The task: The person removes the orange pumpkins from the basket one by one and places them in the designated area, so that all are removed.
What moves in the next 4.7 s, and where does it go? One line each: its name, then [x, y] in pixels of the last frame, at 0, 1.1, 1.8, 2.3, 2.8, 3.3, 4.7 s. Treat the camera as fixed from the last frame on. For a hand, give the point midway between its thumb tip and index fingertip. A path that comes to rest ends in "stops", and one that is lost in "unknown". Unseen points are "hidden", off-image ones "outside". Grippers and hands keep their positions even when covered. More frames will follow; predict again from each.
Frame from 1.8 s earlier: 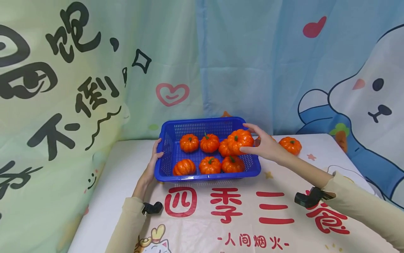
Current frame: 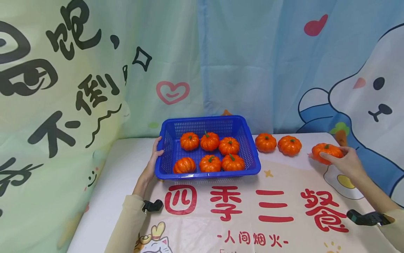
small orange pumpkin: [326, 153] [314, 146] stops
right hand: [335, 149] [321, 144] [321, 145] [321, 144] [322, 131] [283, 140] [208, 153]

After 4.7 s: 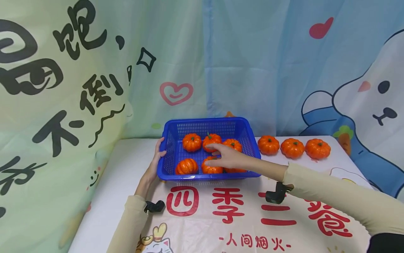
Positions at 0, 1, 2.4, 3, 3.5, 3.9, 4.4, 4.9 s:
small orange pumpkin: [187, 167] [186, 167] [205, 150] [232, 151] [252, 146] [256, 150] [260, 147] [266, 138]
right hand: [211, 154] [186, 164] [211, 145] [234, 142] [253, 138] [256, 143] [261, 137] [270, 133]

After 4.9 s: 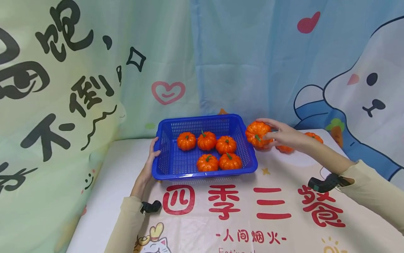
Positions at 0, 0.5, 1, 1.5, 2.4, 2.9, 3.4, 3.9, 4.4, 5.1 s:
small orange pumpkin: [259, 134] [272, 135] [274, 153] [274, 156] [267, 159] stops
right hand: [262, 129] [273, 131] [278, 148] [278, 151] [274, 155] [272, 159] [272, 160] [273, 157] [275, 140] [251, 149]

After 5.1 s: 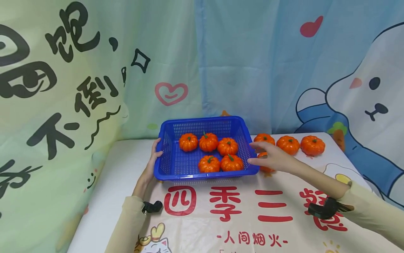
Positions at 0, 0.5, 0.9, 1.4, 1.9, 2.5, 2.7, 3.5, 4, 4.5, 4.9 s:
small orange pumpkin with long stem: [208, 143] [208, 143] [208, 143] [208, 143] [208, 142] [207, 142] [207, 142] [207, 143] [206, 141] [212, 140] [221, 146]
right hand: [252, 151] [238, 154] [233, 155] [223, 144] [212, 137] [211, 138] [211, 139] [212, 139] [212, 138] [218, 138] [227, 143]

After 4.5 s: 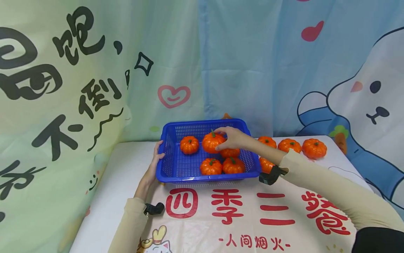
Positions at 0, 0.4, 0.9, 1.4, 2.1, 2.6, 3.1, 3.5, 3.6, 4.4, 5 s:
small orange pumpkin with long stem: [214, 143] [223, 148] [231, 160] [237, 170] [250, 178] [264, 171] [295, 161] [299, 164] stops
right hand: [219, 141] [229, 145] [236, 157] [242, 166] [255, 173] [269, 167] [297, 158] [300, 162] stops

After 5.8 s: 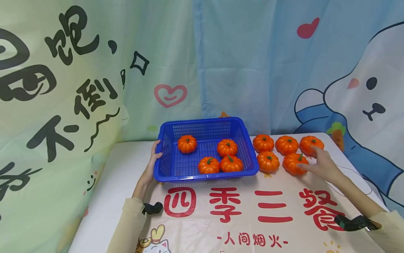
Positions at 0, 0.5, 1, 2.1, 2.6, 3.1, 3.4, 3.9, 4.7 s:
right hand: [306, 156] [294, 153] [275, 159] [237, 159] [235, 160] [233, 161] [232, 162] [230, 162] [234, 158]

